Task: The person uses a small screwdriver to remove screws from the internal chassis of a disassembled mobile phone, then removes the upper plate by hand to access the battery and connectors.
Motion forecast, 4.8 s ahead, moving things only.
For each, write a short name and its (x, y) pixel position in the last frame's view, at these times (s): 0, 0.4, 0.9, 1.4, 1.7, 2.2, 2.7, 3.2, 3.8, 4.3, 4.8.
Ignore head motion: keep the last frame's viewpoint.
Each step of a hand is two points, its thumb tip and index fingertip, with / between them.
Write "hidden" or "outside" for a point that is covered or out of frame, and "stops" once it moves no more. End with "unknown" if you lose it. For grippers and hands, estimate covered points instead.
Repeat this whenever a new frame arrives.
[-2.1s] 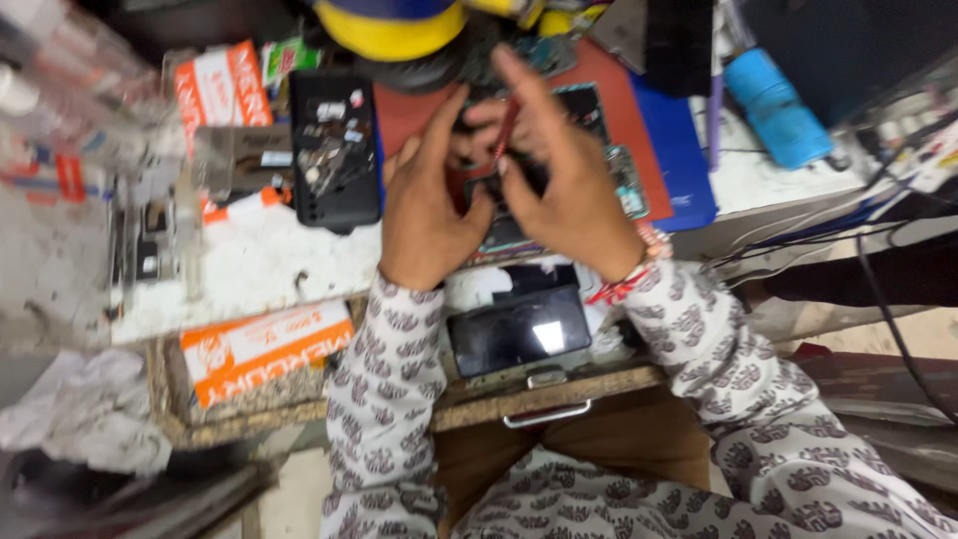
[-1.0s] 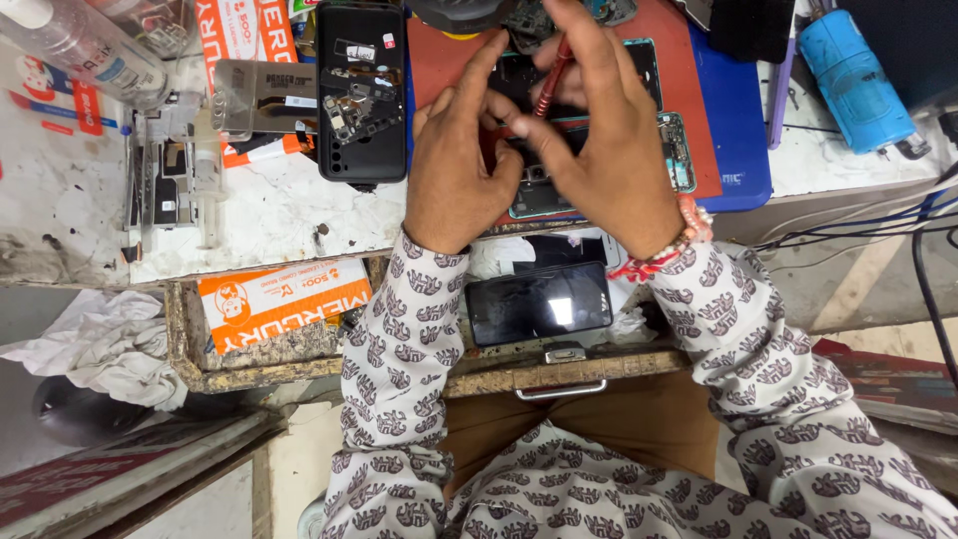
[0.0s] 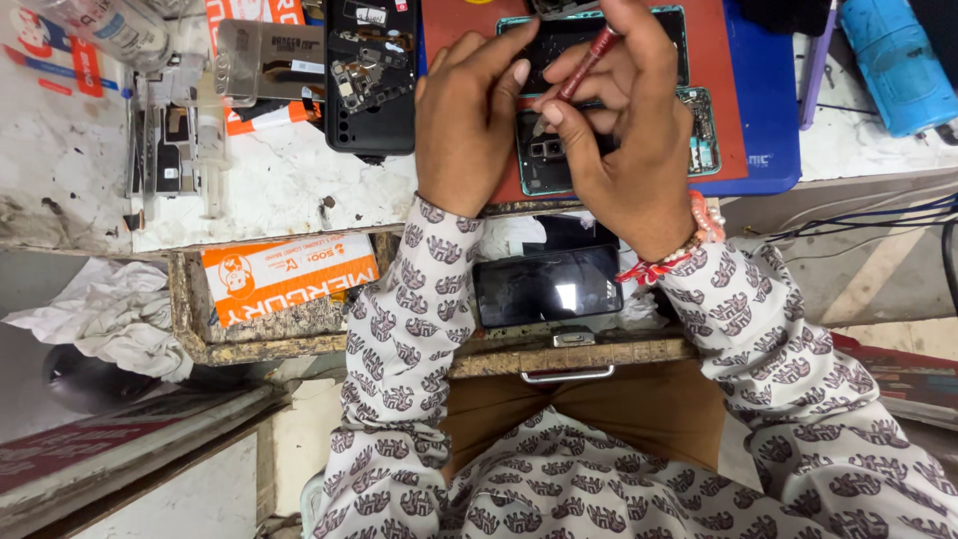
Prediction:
small red screwdriver: (581, 69) (567, 69) (534, 96) (527, 102) (545, 85) (550, 81) (553, 93) (545, 91) (544, 86) (550, 77) (556, 72)
left hand: (527, 61)/(531, 18) (519, 73)/(524, 52) (521, 82)/(523, 61) (524, 94)/(530, 70) (514, 85)/(517, 60) (514, 80)/(513, 56) (526, 94)/(519, 74) (514, 128)/(514, 70) (492, 146)/(460, 56) (484, 146)/(475, 60) (487, 141)/(499, 92)
right hand: (551, 99)/(623, 7) (539, 96)/(600, 12) (512, 114)/(530, 39) (512, 126)/(534, 37) (516, 111)/(553, 7) (526, 101)/(565, 14) (525, 114)/(550, 17) (521, 120)/outside (527, 115)/(548, 4) (532, 104)/(555, 17) (538, 99)/(573, 14)

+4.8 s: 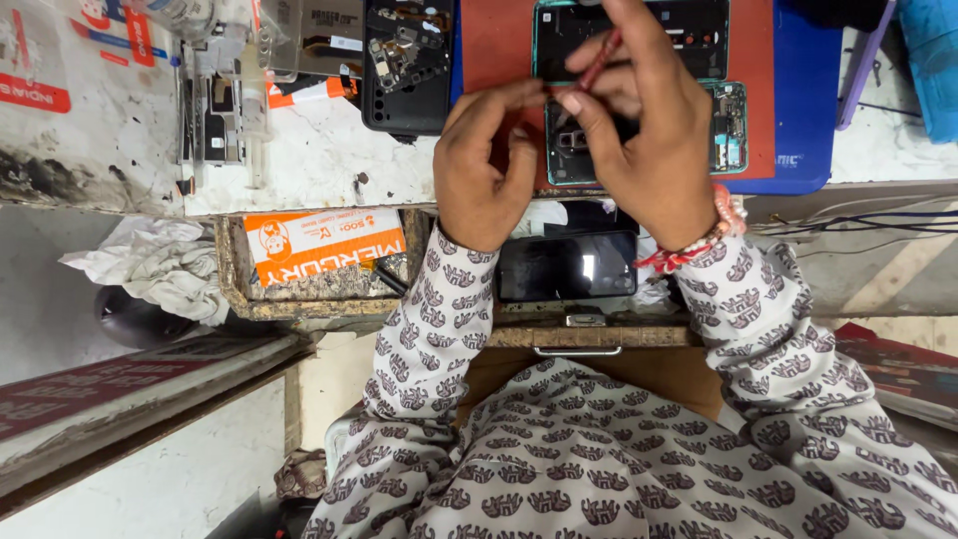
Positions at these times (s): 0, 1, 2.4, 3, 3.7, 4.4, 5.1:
small red screwdriver: (596, 64) (603, 69) (608, 70) (602, 78) (646, 115) hidden hidden
left hand: (516, 132)/(532, 80) (519, 123)/(535, 89) (526, 144)/(537, 102) (530, 147)/(537, 107) (539, 167)/(545, 157) (559, 138)/(564, 124) (642, 134)/(650, 119)
right hand: (574, 90)/(622, 3) (579, 88)/(651, 8) (579, 88)/(650, 11) (576, 95)/(641, 17) (607, 137)/(680, 52) (598, 127)/(656, 42) (619, 145)/(688, 54)

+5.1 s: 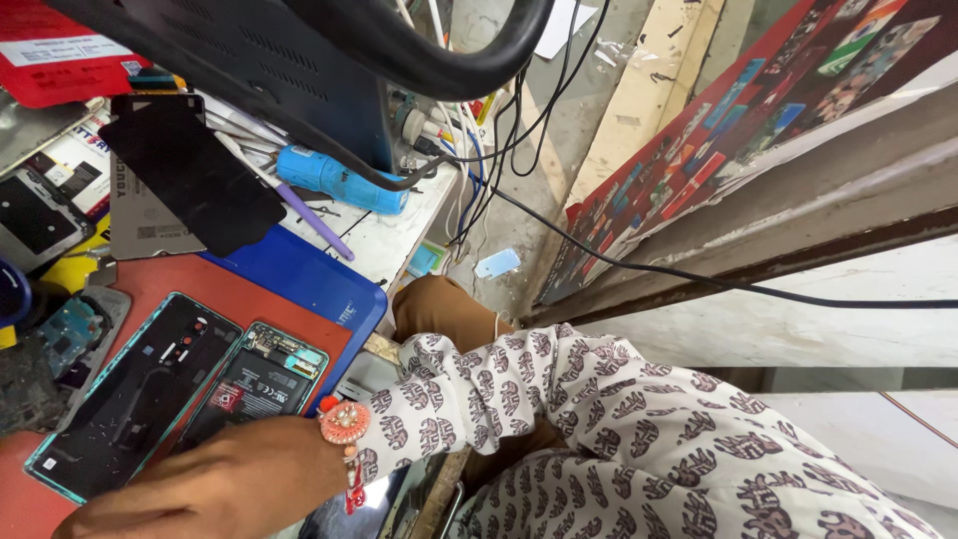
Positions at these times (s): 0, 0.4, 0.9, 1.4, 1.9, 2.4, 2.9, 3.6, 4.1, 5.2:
small red screwdriver: hidden hidden (31, 531) (64, 491) (78, 504) outside hidden hidden hidden outside
left hand: (195, 424)/(184, 412) (163, 471)/(146, 463) outside outside (93, 530)/(75, 532) outside/(91, 525) (141, 514)/(148, 499) (148, 527)/(143, 514) (136, 509)/(124, 499) (195, 505)/(143, 496)
right hand: (150, 513)/(65, 467) (151, 470)/(65, 429) (73, 534)/outside (90, 492)/(25, 466) (97, 501)/(28, 473) outside outside outside (135, 538)/outside outside

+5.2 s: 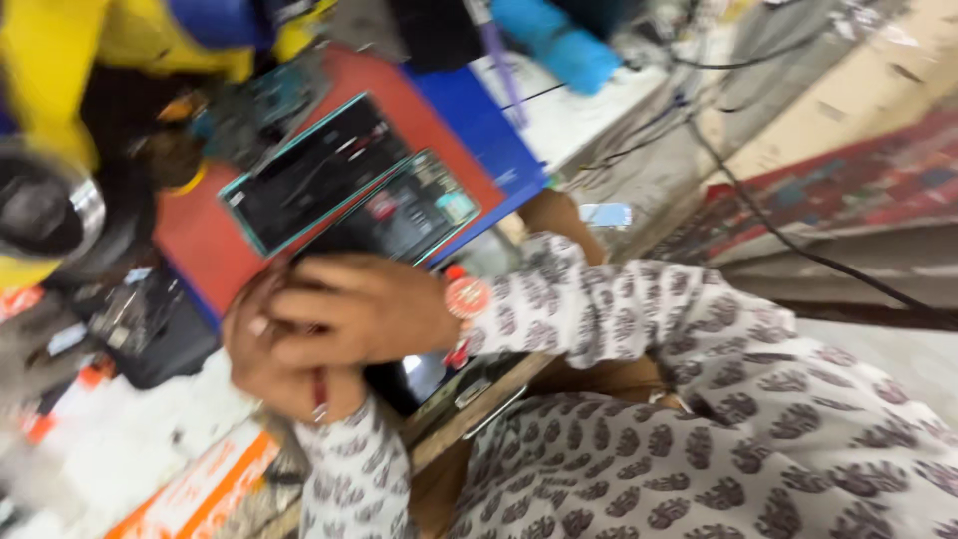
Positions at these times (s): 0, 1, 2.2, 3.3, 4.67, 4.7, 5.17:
small red screwdriver: (319, 386) (294, 251) (257, 285) hidden (268, 221) (268, 221) (257, 240)
left hand: (329, 302)/(290, 277) (244, 295)/(231, 288) (233, 301)/(222, 292) (270, 291)/(262, 285) (231, 284)/(231, 293) (234, 281)/(231, 291) (238, 197)/(218, 206)
right hand: (311, 347)/(278, 348) (288, 265)/(279, 203) (269, 294)/(217, 270) (283, 320)/(212, 296) (275, 220)/(266, 172) (274, 221)/(264, 173) (259, 246)/(234, 205)

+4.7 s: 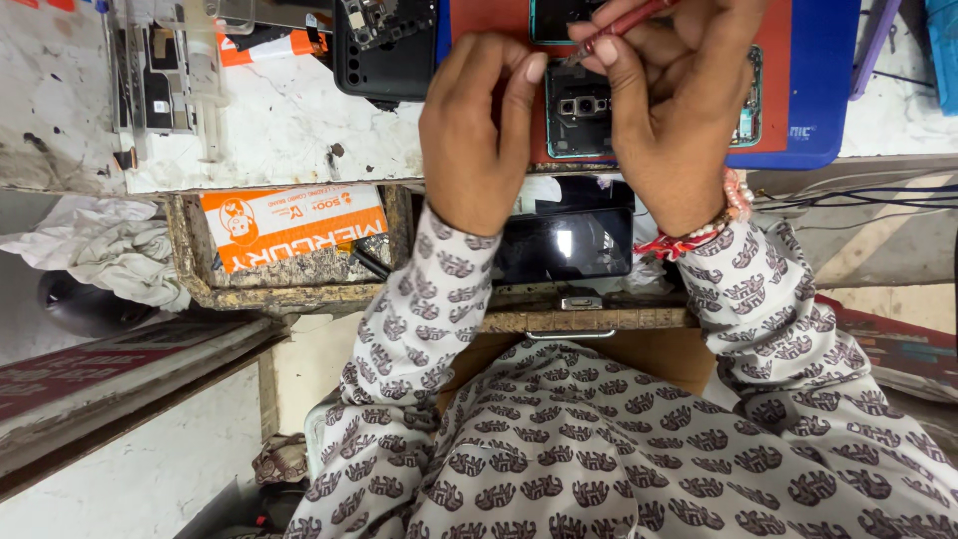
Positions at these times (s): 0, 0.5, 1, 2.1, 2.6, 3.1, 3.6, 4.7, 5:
small red screwdriver: (627, 21) (617, 30) (625, 18) hidden (589, 49) (594, 42) (608, 33) (621, 19) (634, 20)
left hand: (532, 60)/(519, 68) outside (532, 20)/(541, 12) (514, 66)/(522, 24) (513, 65)/(512, 9) (519, 58)/outside (526, 59)/(513, 1) (534, 50)/(520, 3) (578, 83)/(558, 31)
right hand: (613, 29)/outside (593, 41)/outside (584, 37)/outside (576, 39)/(586, 22) (606, 35)/(637, 30) (597, 56)/(619, 24) (579, 56)/outside (608, 43)/outside (628, 34)/outside

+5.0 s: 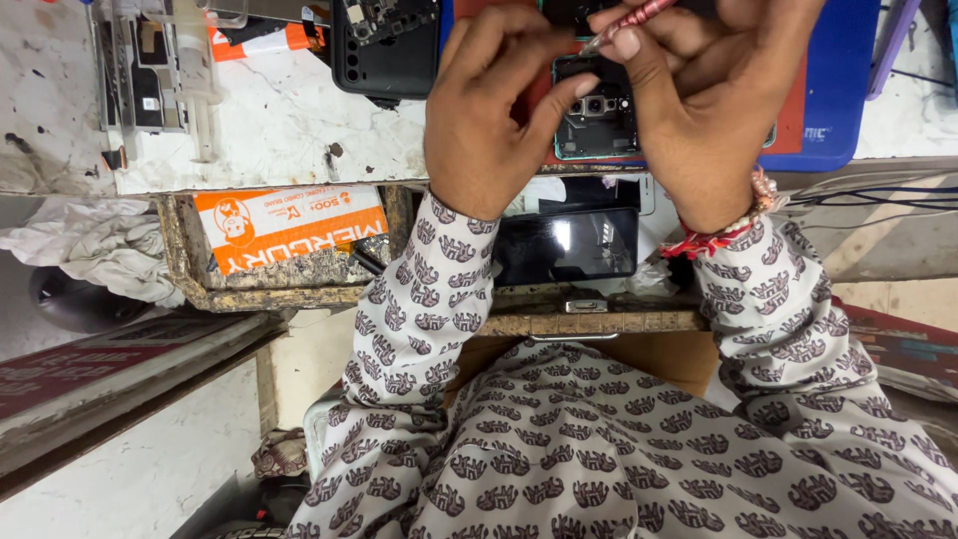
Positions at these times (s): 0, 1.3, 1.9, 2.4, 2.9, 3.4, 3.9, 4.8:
small red screwdriver: (638, 15) hidden (638, 54) (666, 40) (655, 87) (695, 68) (713, 67) (683, 55)
right hand: (631, 29)/outside (803, 20)/outside (642, 87)/(705, 8) (653, 65)/(701, 3) (638, 96)/(687, 23) (651, 97)/outside (662, 105)/outside (646, 92)/outside

